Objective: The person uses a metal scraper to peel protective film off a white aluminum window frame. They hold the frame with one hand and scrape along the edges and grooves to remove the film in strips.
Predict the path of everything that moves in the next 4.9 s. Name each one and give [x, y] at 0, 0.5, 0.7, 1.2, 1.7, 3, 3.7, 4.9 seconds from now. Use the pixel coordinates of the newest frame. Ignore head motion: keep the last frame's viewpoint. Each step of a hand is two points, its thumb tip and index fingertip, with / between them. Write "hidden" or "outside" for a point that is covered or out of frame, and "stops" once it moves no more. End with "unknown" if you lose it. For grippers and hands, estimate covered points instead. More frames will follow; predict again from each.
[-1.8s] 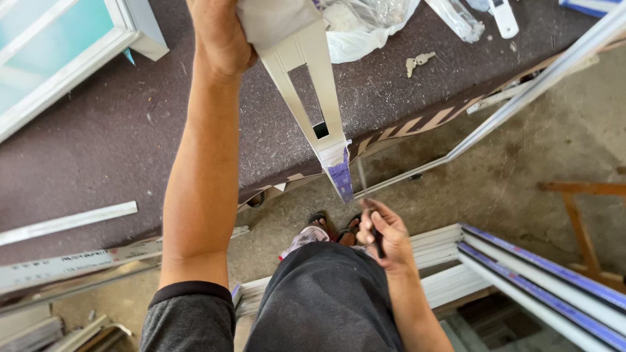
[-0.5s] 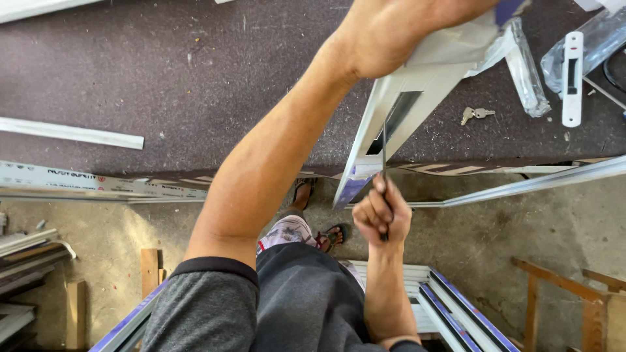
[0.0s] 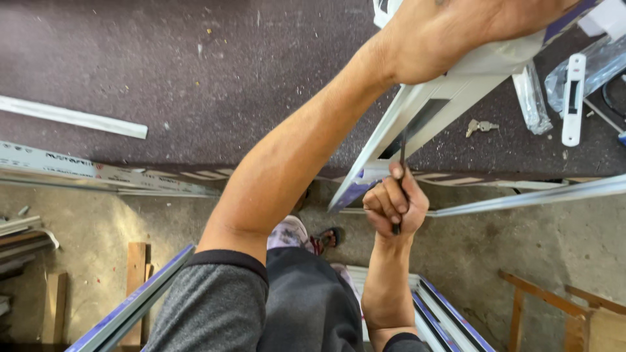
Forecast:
black-handled metal file (scraper): [400, 176] [392, 194] [407, 172] [392, 197] [409, 176] [401, 170] [410, 163] [444, 185]
left hand: [533, 42]/[536, 37] [547, 38]/[553, 34] [550, 34]/[558, 32] [526, 36]/[536, 37] [517, 32]/[528, 38] [495, 21]/[490, 25] [494, 31]/[492, 2] [531, 36]/[538, 2]
right hand: [403, 184]/[394, 188] [409, 184]/[401, 189] [406, 184]/[399, 188] [404, 185]/[399, 190] [407, 182]/[404, 188] [403, 177]/[395, 180] [411, 171]/[403, 172] [459, 164]/[452, 164]

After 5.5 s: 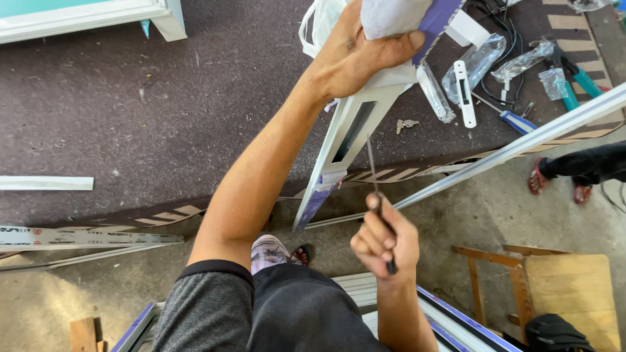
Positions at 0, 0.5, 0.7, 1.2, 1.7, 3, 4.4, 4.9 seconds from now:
white aluminum window frame: [352, 132] [361, 131] [363, 133] [366, 127] hidden [371, 129] [367, 125] [372, 131]
black-handled metal file (scraper): [378, 199] [415, 195] [427, 160] [434, 140] [449, 148] [418, 145] [443, 159] [417, 157]
left hand: [418, 46]/[407, 46] [464, 15]/[462, 24] [480, 23]/[478, 27] [501, 40]/[505, 39] unknown
right hand: [389, 202]/[375, 204] [422, 216]/[427, 191] [446, 188]/[438, 164] [468, 168]/[441, 138] [468, 173]/[444, 142] [447, 169]/[425, 135] [456, 187]/[438, 156] [445, 188]/[424, 152]

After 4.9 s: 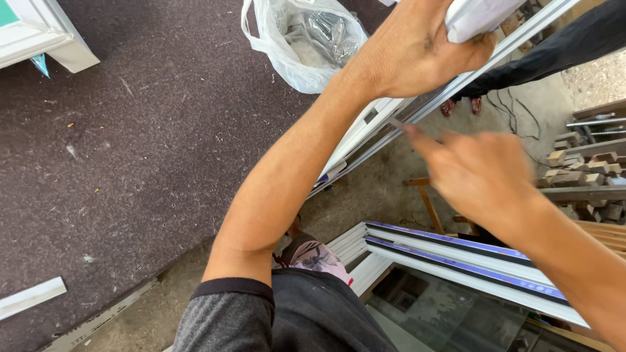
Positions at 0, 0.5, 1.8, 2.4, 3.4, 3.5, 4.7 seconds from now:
white aluminum window frame: [374, 121] [375, 119] [374, 120] [374, 120] [375, 132] [385, 131] [356, 130]
black-handled metal file (scraper): [409, 131] [402, 139] [387, 135] [397, 146] [339, 212] [334, 205] [346, 182]
left hand: [483, 46]/[491, 5] [493, 45]/[500, 11] [490, 46]/[499, 25] [491, 49]/[496, 33] [419, 42]/[417, 13] [425, 30]/[413, 18] [354, 29]/[348, 19]
right hand: [443, 152]/[413, 125] [429, 157]/[402, 130] [411, 161]/[389, 126] [416, 162]/[393, 136] [350, 211]/[341, 218] [342, 205]/[331, 213] [344, 158]/[349, 177]

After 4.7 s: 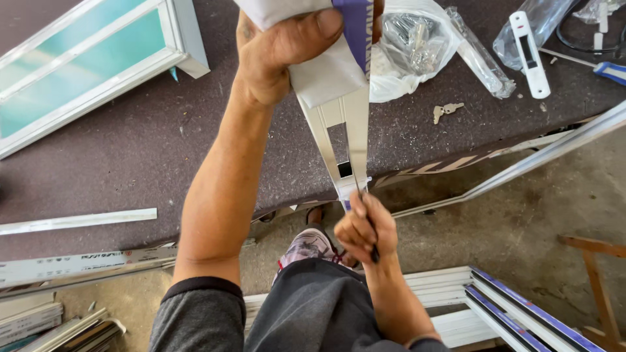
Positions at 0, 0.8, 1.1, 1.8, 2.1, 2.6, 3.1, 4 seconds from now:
black-handled metal file (scraper): [362, 203] [383, 182] [387, 175] [400, 188] [400, 184] [396, 180] [364, 169] [381, 190]
left hand: [329, 36]/[330, 25] [371, 31]/[370, 11] [386, 29]/[387, 10] [393, 21]/outside [390, 28]/outside [372, 21]/[380, 21] [357, 20]/[367, 8] [345, 22]/[346, 3]
right hand: [369, 177]/[364, 199] [382, 172]/[383, 192] [387, 161]/[387, 178] [397, 168]/[396, 181] [396, 158]/[392, 171] [399, 168]/[394, 182] [373, 151]/[366, 165] [378, 171]/[377, 182]

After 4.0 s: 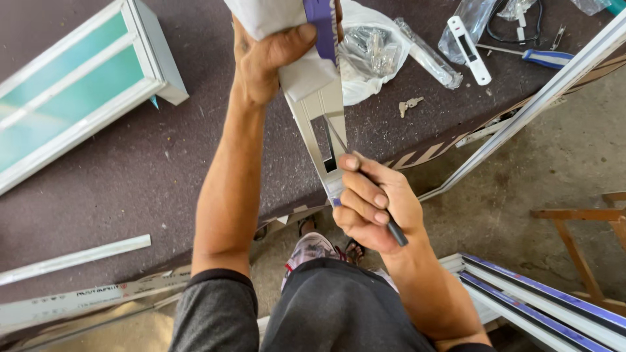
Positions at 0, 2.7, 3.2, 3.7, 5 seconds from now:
white aluminum window frame: [324, 143] hidden [327, 135] hidden [312, 138]
black-handled metal file (scraper): [362, 176] [406, 296] [394, 229] [351, 187] [358, 170]
right hand: [357, 160]/[357, 168] [399, 282]/[389, 290] [398, 220]/[388, 231] [358, 181]/[356, 198] [364, 155]/[363, 169]

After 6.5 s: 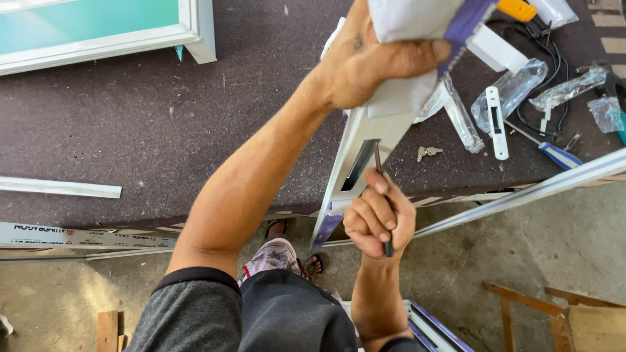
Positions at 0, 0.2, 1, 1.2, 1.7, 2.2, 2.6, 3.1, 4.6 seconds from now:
black-handled metal file (scraper): [382, 194] [378, 213] [362, 198] [362, 209] [356, 209] [359, 207] [372, 196] [378, 220] [460, 272]
left hand: [439, 59]/[439, 49] [443, 63]/[446, 33] [425, 64]/[416, 66] [420, 64]/[406, 71] [415, 74]/[410, 64] [410, 57]/[414, 66] [435, 73]/[429, 69] [447, 83]/[455, 53] [429, 72]/[433, 57]
right hand: [382, 196]/[379, 211] [385, 193]/[384, 207] [368, 199]/[364, 214] [365, 201]/[362, 217] [364, 200]/[359, 216] [364, 208]/[360, 221] [372, 198]/[369, 214] [392, 198]/[389, 214] [464, 267]/[465, 285]

